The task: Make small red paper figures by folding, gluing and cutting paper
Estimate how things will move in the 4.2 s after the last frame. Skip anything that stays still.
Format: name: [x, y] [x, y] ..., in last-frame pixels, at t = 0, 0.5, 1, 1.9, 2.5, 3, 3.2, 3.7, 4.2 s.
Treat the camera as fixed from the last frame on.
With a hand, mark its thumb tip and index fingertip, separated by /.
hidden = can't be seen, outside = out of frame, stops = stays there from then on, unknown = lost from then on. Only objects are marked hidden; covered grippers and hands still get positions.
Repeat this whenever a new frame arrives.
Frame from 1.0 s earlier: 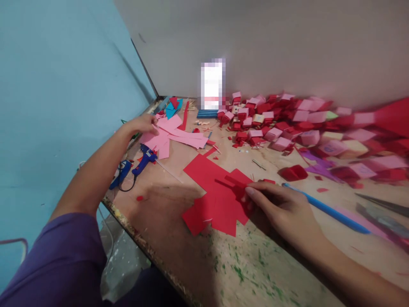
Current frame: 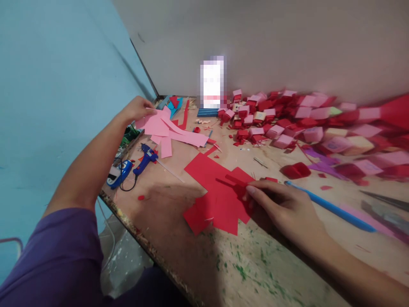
thin red paper strip: [238, 180] [238, 180] [238, 181] [237, 182] [237, 182] [237, 184] [237, 186] [248, 187] [338, 212]
wide pink paper strip: hidden hidden hidden hidden [129, 137] [162, 125] [172, 121] [243, 165] [342, 211]
bunch of pink paper strips: [167, 128] [177, 133] [177, 121] [163, 140] stops
small red paper piece: [226, 217] [226, 217] [226, 217] [226, 217] [226, 217] [226, 217] [226, 217] [226, 217] [215, 203]
left hand: [156, 113]/[154, 113] [175, 137]/[183, 120] [179, 122]/[178, 125] [168, 154]/[167, 146] [159, 134]/[158, 135] [154, 114]/[151, 112] [162, 112]/[157, 110] [227, 153]/[230, 142] [222, 211]/[222, 192]
right hand: [248, 186]/[245, 196] [247, 186]/[245, 197] [247, 186]/[245, 197] [246, 187]/[243, 197] [247, 188]/[243, 196] [248, 189]/[243, 195] [246, 190]/[240, 194] [261, 192]/[253, 196] [355, 225]/[346, 227]

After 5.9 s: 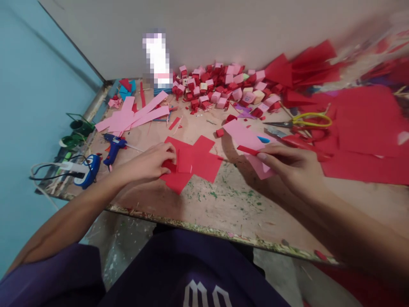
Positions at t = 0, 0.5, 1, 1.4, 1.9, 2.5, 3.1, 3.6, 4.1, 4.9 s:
thin red paper strip: [250, 151] [259, 154] [256, 164] [253, 172] [222, 229] [210, 220] [216, 202] [220, 189] [217, 169] [268, 169]
wide pink paper strip: [249, 146] [260, 149] [255, 155] [251, 161] [213, 212] [202, 197] [128, 97] [138, 113] stops
large red paper rectangle: [194, 159] [194, 159] [194, 159] [194, 159] [194, 159] [194, 159] [194, 159] [194, 159] [186, 161] [228, 161]
medium red paper strip: [189, 167] [189, 167] [189, 167] [189, 167] [189, 167] [189, 167] [189, 167] [189, 167] [179, 175] [192, 191]
small red paper piece: [169, 165] [179, 160] [179, 158] [165, 177] [184, 206] [176, 193] [115, 104] [120, 111] [124, 118] [124, 118]
left hand: [169, 170]/[173, 168] [178, 162]/[182, 166] [177, 157]/[187, 154] [167, 171]/[170, 170] [185, 204]/[185, 198] [184, 188]/[178, 180] [119, 101]/[108, 88] [154, 121]/[155, 109] [179, 185]/[187, 173] [193, 209]/[200, 188]
right hand: [259, 154]/[258, 158] [269, 158]/[268, 163] unknown

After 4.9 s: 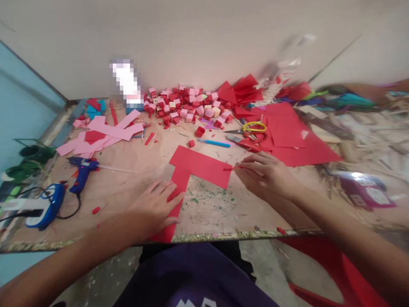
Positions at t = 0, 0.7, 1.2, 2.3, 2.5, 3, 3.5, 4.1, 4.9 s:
thin red paper strip: [233, 168] [239, 170] [239, 170] [239, 170] [239, 170] [239, 170] [231, 169] [131, 159] hidden
medium red paper strip: [174, 200] [167, 196] [167, 201] [164, 216] [164, 214] [165, 206] [166, 217] [168, 237] [205, 263]
red utility knife: [246, 144] [257, 143] [184, 189] [239, 173] [264, 159] [264, 166] stops
red paper offcut: hidden hidden hidden [167, 172] [167, 172] [167, 172] [167, 172] [130, 147] [121, 147]
left hand: [177, 219]/[181, 196] [167, 209]/[167, 173] [164, 208]/[165, 173] [167, 212]/[167, 172] [166, 209]/[167, 172] [160, 199]/[165, 190] unknown
right hand: [244, 169]/[236, 171] [265, 149]/[260, 141] [187, 190]/[180, 187] [236, 175]/[232, 170] [257, 162]/[254, 154] [259, 170]/[256, 162] [237, 170]/[233, 169] [137, 157]/[137, 161] [119, 234]/[93, 240]

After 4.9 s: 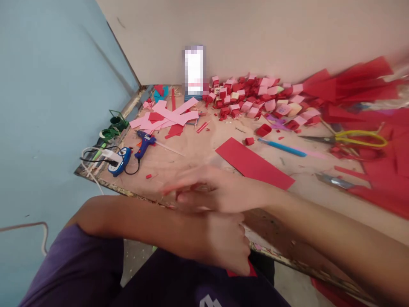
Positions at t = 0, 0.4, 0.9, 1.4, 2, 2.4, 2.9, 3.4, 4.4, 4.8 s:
large red paper rectangle: [252, 164] [252, 164] [252, 164] [252, 164] [242, 168] [236, 174] outside outside hidden hidden
medium red paper strip: [243, 271] [242, 276] [241, 282] [240, 290] [241, 220] [238, 221] [233, 218] [239, 195] [246, 162] [245, 160]
left hand: [228, 249]/[220, 256] [231, 264]/[220, 270] [223, 249]/[219, 254] [218, 281]/[206, 283] [221, 206]/[229, 215] [216, 209]/[226, 218] [221, 211]/[226, 219] [232, 193]/[235, 197] [248, 151]/[242, 161] [252, 149]/[245, 156]
right hand: [179, 202]/[159, 198] [159, 190]/[159, 194] [151, 176]/[148, 183] [165, 188]/[158, 193] [255, 181]/[243, 175] [249, 190]/[240, 178] outside unknown

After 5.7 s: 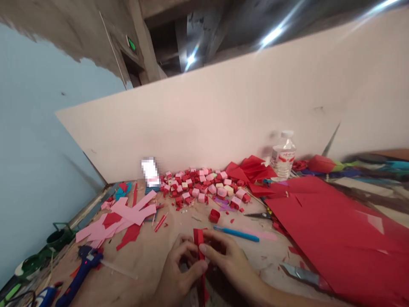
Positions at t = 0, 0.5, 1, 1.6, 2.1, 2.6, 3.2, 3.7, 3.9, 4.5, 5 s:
medium red paper strip: [201, 263] [194, 269] [192, 245] [195, 242] [195, 240] [193, 250] [197, 263] [198, 271] [197, 268] [198, 270] [195, 264]
left hand: [207, 262]/[202, 263] [193, 246]/[187, 241] [183, 242]/[176, 229] [184, 240]/[181, 242] [178, 237]/[182, 239] [180, 242]/[173, 230] [192, 251]/[186, 232] [192, 247]/[194, 254] [192, 250]/[195, 255] [192, 247]/[194, 267] [186, 241]/[188, 256]
right hand: [196, 246]/[194, 239] [192, 255]/[188, 240] [194, 247]/[193, 242] [199, 236]/[202, 247] [203, 236]/[199, 232] [193, 250]/[192, 251] [188, 262]/[190, 275] [186, 264]/[191, 281] [187, 258]/[192, 280] [189, 269]/[193, 280] [189, 266]/[191, 279]

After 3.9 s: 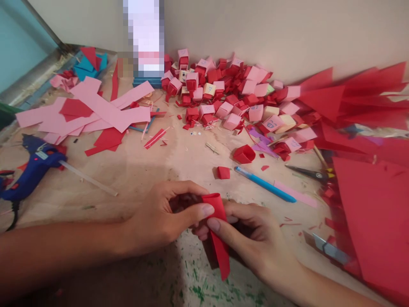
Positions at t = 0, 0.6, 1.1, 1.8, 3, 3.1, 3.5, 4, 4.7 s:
medium red paper strip: [218, 235] [217, 233] [212, 221] [197, 201] outside outside [201, 297] [201, 259] [225, 196]
left hand: [216, 207]/[216, 212] [214, 200]/[208, 222] [203, 185]/[202, 206] [182, 162]/[181, 181] outside/[187, 290] outside/[186, 303] [184, 255]/[171, 264] [173, 225]/[162, 237] [211, 178]/[194, 179]
right hand: [204, 215]/[201, 233] [201, 221]/[201, 231] [201, 219]/[197, 226] [202, 215]/[200, 240] outside outside [207, 297]/outside [233, 275]/[233, 290] [256, 196]/[252, 217]

